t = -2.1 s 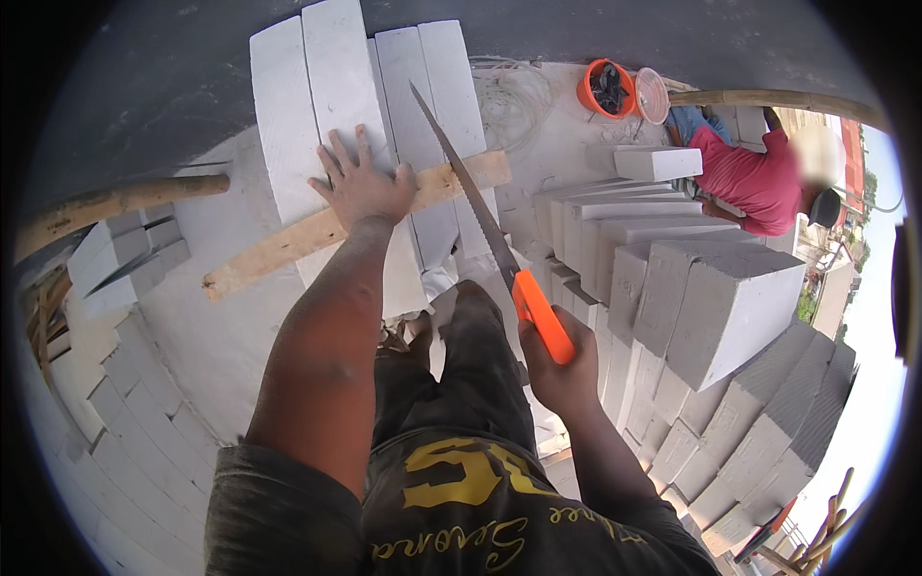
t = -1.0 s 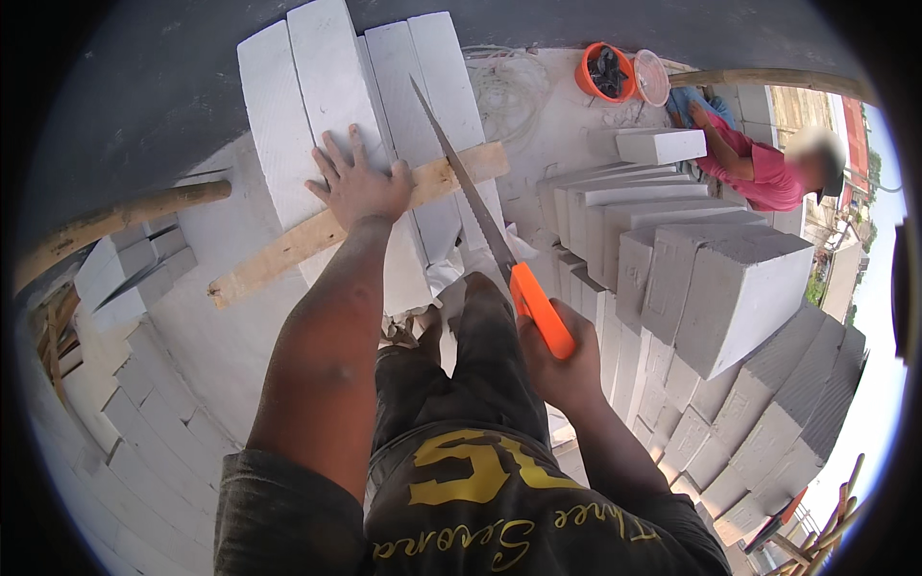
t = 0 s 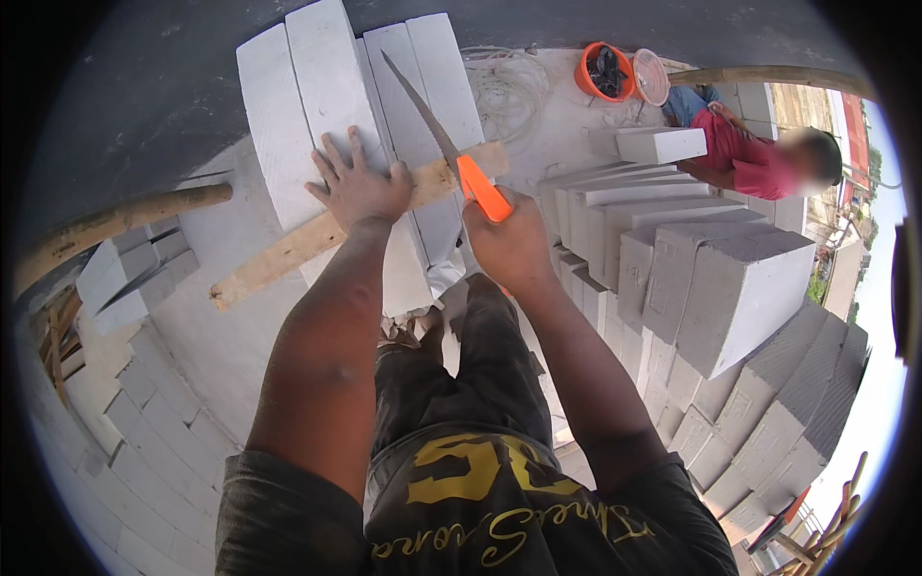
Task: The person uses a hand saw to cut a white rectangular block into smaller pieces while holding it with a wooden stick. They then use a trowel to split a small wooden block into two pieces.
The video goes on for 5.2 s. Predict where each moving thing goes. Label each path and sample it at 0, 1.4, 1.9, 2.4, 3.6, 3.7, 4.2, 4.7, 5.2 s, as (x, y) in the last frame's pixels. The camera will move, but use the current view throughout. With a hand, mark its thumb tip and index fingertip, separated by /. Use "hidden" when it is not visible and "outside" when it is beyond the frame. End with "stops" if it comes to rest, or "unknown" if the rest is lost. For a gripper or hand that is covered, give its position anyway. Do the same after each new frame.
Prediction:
rusty hand saw with orange handle: (447, 147) (491, 238) (480, 231) (454, 153) (464, 184) (447, 147) (465, 195) (497, 251) (469, 176)
right hand: (481, 227)/(490, 241) (525, 320)/(527, 329) (516, 323)/(524, 333) (482, 218)/(493, 234) (493, 257)/(502, 269) (473, 213)/(482, 227) (498, 268)/(509, 283) (532, 333)/(536, 341) (498, 247)/(506, 258)

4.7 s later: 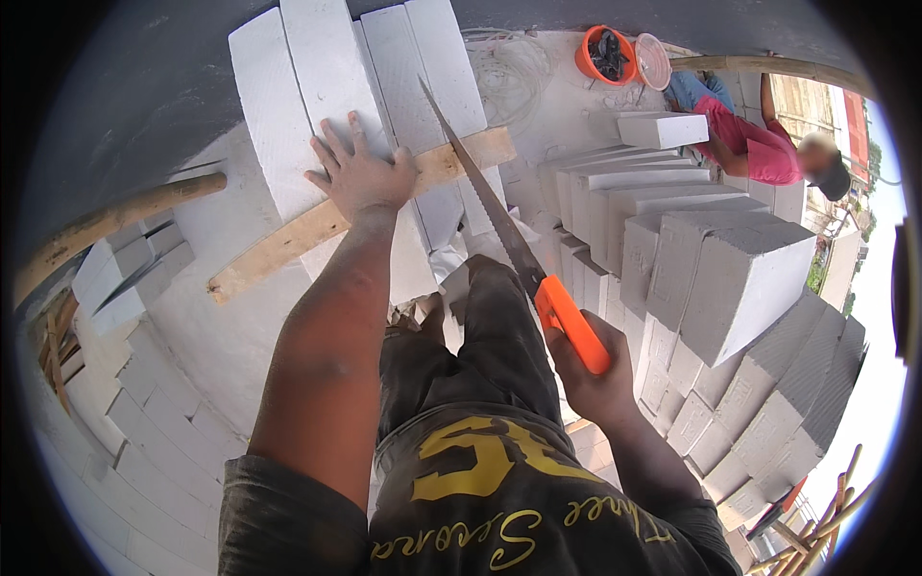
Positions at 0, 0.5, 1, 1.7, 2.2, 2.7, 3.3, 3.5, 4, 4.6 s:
rusty hand saw with orange handle: (511, 238) (482, 160) (459, 148) (457, 136) (522, 227) (453, 134) (486, 177) (502, 221) (481, 185) (489, 219)
right hand: (547, 321)/(549, 329) (511, 232)/(519, 244) (488, 210)/(498, 222) (515, 254)/(525, 267) (554, 296)/(555, 305) (506, 236)/(511, 242) (521, 250)/(525, 259) (545, 307)/(547, 316) (513, 268)/(525, 276) (514, 306)/(517, 304)

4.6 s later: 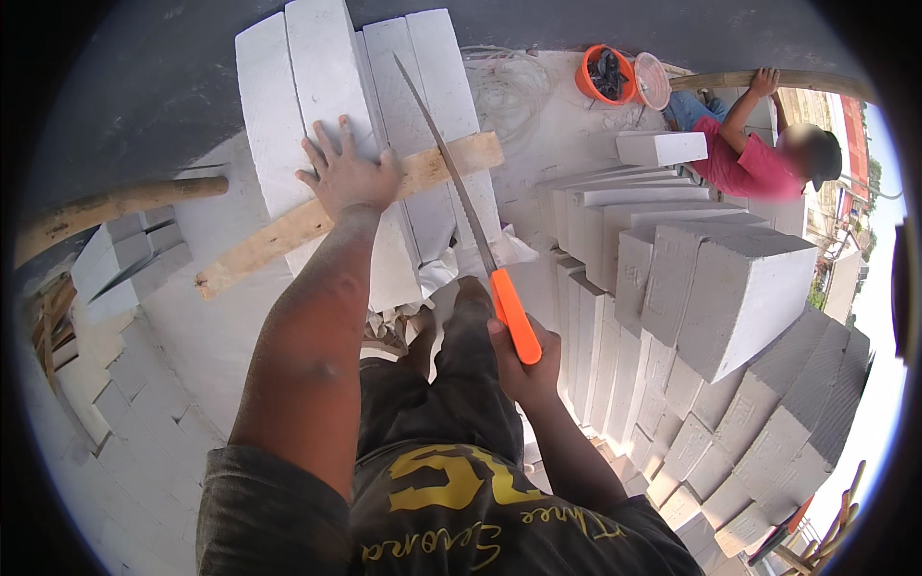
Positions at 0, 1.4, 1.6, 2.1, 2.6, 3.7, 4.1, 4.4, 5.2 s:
rusty hand saw with orange handle: (474, 226) (466, 209) (471, 230) (467, 204) (477, 237) (465, 188) (474, 224) (471, 204) (486, 252)
right hand: (497, 317)/(500, 316) (489, 292)/(491, 299) (495, 315)/(499, 331) (487, 291)/(487, 302) (493, 321)/(497, 328) (491, 294)/(489, 294) (499, 313)/(495, 315) (492, 293)/(489, 296) (509, 340)/(507, 333)

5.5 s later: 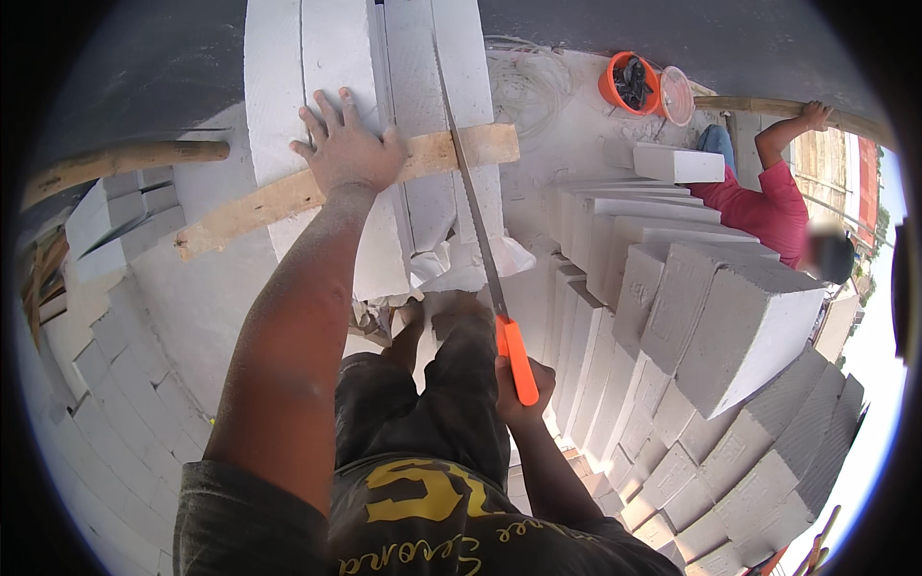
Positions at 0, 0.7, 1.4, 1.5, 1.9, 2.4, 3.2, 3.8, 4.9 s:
rusty hand saw with orange handle: (484, 248) (483, 238) (466, 168) (474, 188) (481, 229) (472, 200) (478, 223) (475, 160) (479, 226)
right hand: (497, 342)/(495, 342) (502, 338)/(499, 326) (505, 344)/(503, 324) (504, 339)/(503, 318) (501, 334)/(500, 317) (487, 298)/(489, 310) (495, 329)/(494, 328) (493, 282)/(492, 290) (499, 308)/(502, 324)

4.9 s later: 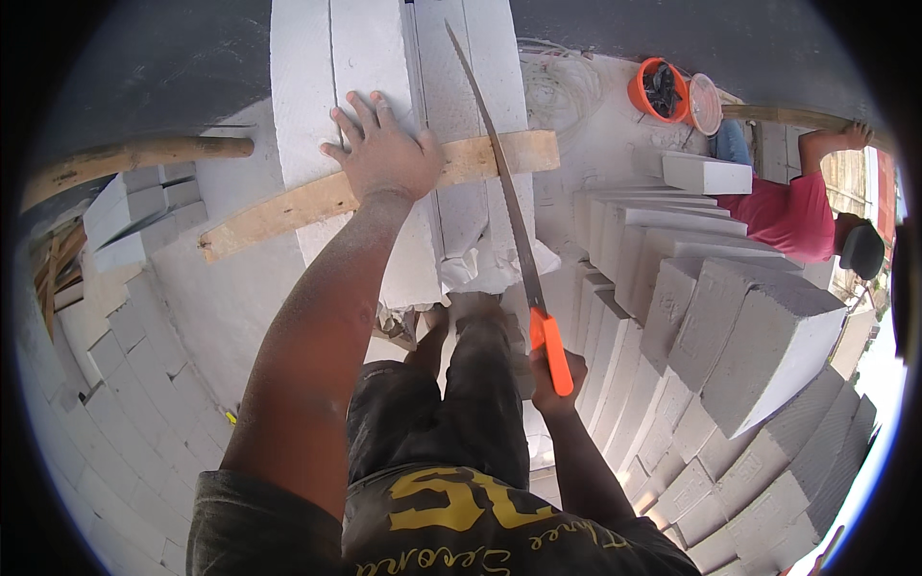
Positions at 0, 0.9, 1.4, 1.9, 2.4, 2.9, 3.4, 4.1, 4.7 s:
rusty hand saw with orange handle: (521, 245) (510, 183) (524, 251) (518, 195) (628, 243) (537, 112) (495, 104) stops
wooden plank: (370, 184) (369, 188) (369, 190) (368, 188) (368, 186) (385, 197) (379, 197) (396, 180) (412, 154)
right hand: (533, 325)/(535, 341) (519, 309)/(522, 317) (538, 339)/(536, 346) (534, 307)/(529, 310) (631, 415)/(625, 418) (540, 206)/(547, 198) (557, 175)/(552, 169) (561, 118)/(562, 140) (533, 226)/(579, 197)

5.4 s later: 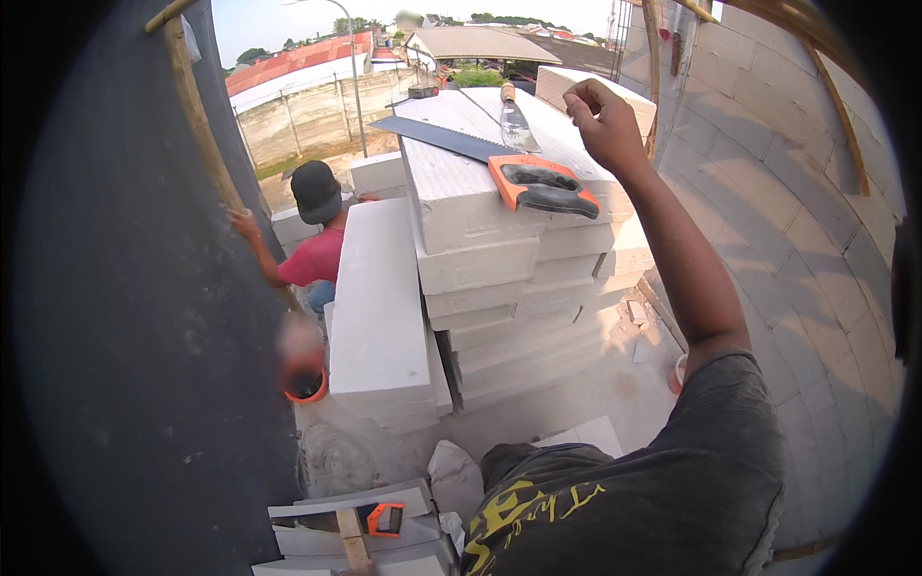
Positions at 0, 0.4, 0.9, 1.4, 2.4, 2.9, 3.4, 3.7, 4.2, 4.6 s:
wooden plank: (356, 554) (356, 552) (374, 558) (402, 552) (362, 512) (317, 540) (365, 564) outside stops
long-bladed trowel with wooden handle: (514, 121) (514, 121) (519, 127) (516, 110) (541, 86) (516, 143) (461, 274) (408, 404) (429, 493) (405, 513)
left hand: (375, 558)/(337, 569) (376, 567)/(345, 571) (388, 566)/(376, 561) (373, 546)/(392, 535) (376, 517)/(348, 520) (320, 546)/(311, 542) (377, 558)/(356, 568) (382, 560)/(354, 566) (362, 565)/outside (363, 566)/outside
right hand: (572, 106)/(568, 105) (518, 121)/(520, 118) (506, 119)/(516, 115) (516, 104)/(496, 99) (531, 85)/(526, 85) unknown

